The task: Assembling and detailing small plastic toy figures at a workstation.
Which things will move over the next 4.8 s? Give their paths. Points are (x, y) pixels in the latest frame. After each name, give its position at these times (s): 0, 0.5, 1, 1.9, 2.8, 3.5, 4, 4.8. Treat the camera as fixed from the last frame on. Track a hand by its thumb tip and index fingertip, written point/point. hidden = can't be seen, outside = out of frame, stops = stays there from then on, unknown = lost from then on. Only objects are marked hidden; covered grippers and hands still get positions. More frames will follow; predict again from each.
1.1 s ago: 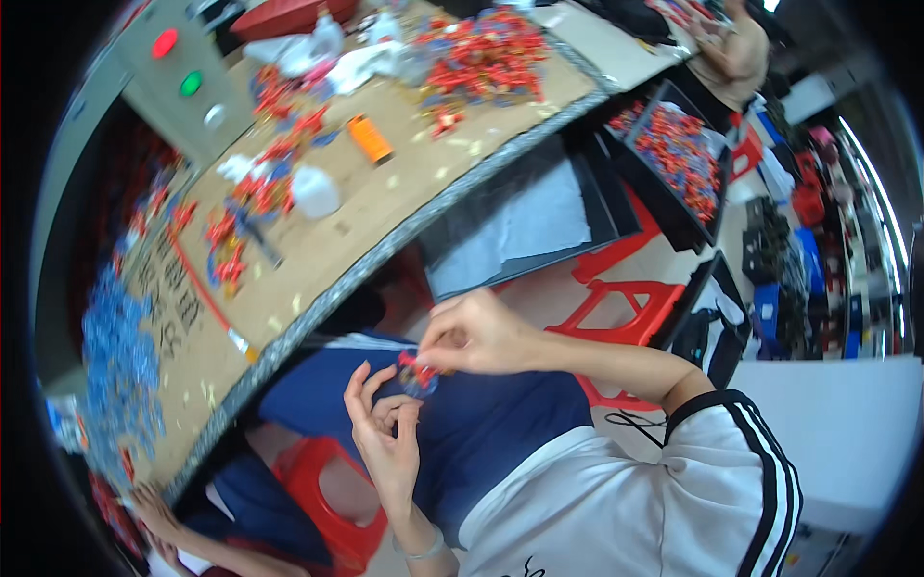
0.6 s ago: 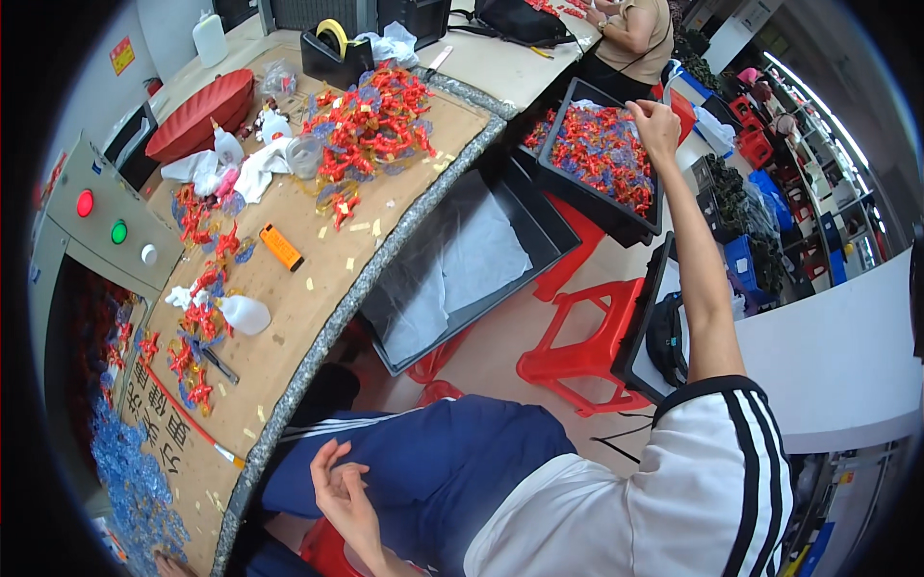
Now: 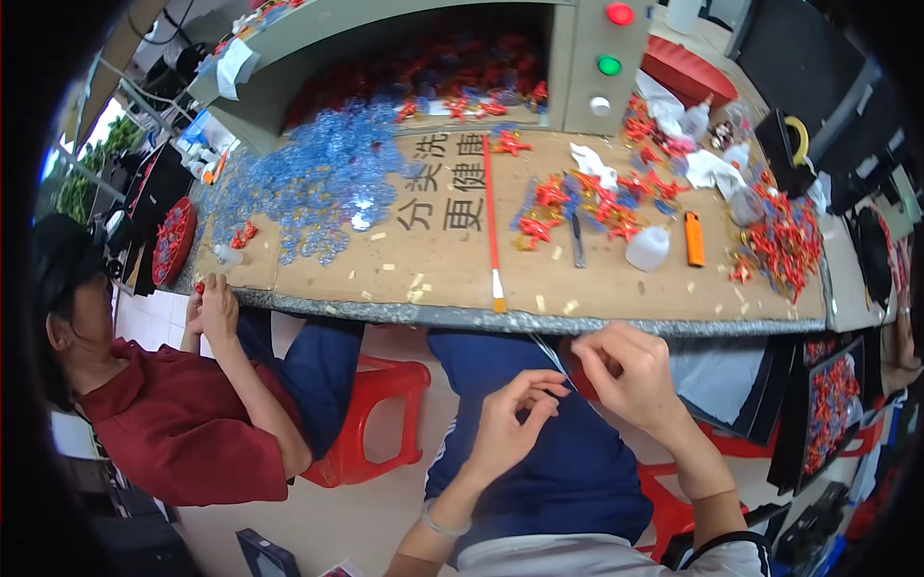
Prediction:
red-handled paintbrush: (491, 224) (491, 224) (491, 224) (647, 296) (599, 293) (594, 298) (595, 297) (602, 292)
red toy figure with blue and yellow base: (537, 228) (545, 236) (500, 354) (518, 318) (536, 283) (534, 284) (533, 287) (543, 291)
left hand: (549, 398)/(558, 379) (542, 369)/(547, 350) (498, 369)/(495, 323) (530, 341)/(499, 303) (515, 283)/(521, 289) (510, 281)/(516, 291) (510, 281)/(516, 291) (531, 302)/(530, 290)
right hand: (584, 353)/(586, 346) (536, 255)/(548, 225) (522, 341)/(506, 299) (574, 316)/(577, 301) (559, 274)/(563, 272) (554, 275)/(561, 272) (555, 274)/(562, 269) (560, 275)/(577, 270)

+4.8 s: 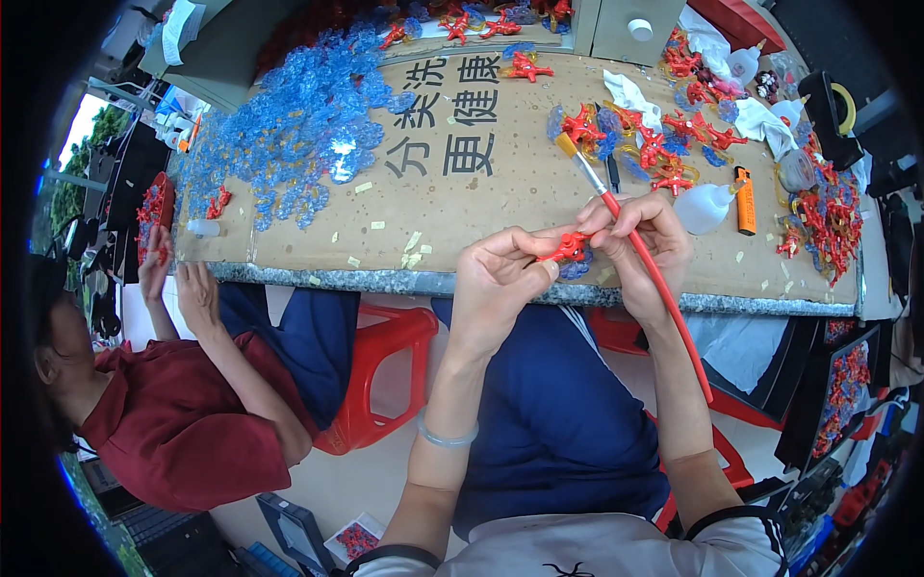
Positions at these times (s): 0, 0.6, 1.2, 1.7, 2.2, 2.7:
red-handled paintbrush: (648, 264) (637, 266) (641, 295) (672, 307) (678, 305) (678, 303)
red toy figure with blue and yellow base: (570, 252) (554, 247) outside hidden hidden hidden
red toy figure with blue and yellow base: (582, 127) (582, 127) (582, 127) (582, 127) (590, 138) (598, 143)
left hand: (553, 264)/(554, 250) (529, 251)/(531, 242) outside (535, 134)/(535, 94) (588, 164)/(585, 116) (591, 156)/(585, 136)
right hand: (593, 233)/(616, 230) (580, 236)/(596, 225) (590, 232)/(598, 229) (621, 230)/(630, 231) (633, 220)/(636, 220) (631, 220)/(637, 217)

